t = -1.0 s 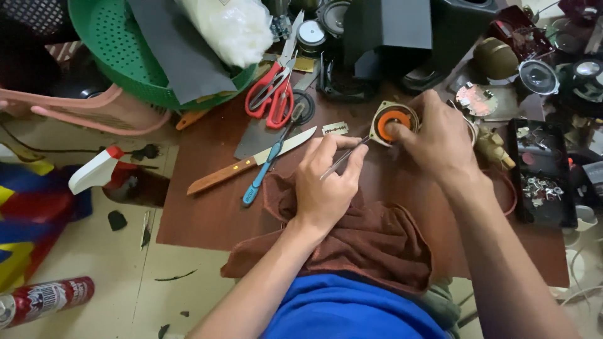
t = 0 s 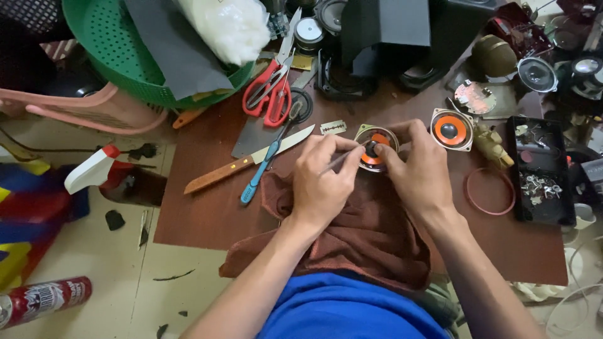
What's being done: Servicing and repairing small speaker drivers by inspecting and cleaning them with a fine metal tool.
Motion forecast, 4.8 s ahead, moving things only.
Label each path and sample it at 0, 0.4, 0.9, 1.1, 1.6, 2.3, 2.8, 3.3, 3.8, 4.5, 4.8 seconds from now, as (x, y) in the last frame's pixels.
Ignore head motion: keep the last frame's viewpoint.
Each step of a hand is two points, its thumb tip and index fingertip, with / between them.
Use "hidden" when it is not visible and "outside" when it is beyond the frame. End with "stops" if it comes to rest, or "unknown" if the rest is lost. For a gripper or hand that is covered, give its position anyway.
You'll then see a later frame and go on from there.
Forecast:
metal tweezers: (342, 157) (354, 168) (346, 155) (344, 155) (326, 145) (353, 160) (344, 156) (343, 153) (347, 135) stops
left hand: (360, 150)/(357, 150) (369, 157)/(366, 157) (364, 151)/(360, 151) (363, 151)/(360, 151) (347, 138)/(340, 140) (370, 154)/(367, 153) (366, 151)/(362, 147) (367, 146)/(363, 147) (368, 136)/(363, 137) stops
right hand: (376, 150)/(389, 135) (376, 138)/(386, 138) (379, 139)/(386, 139) (380, 138)/(386, 138) (383, 137)/(394, 141) (386, 141)/(396, 139) stops

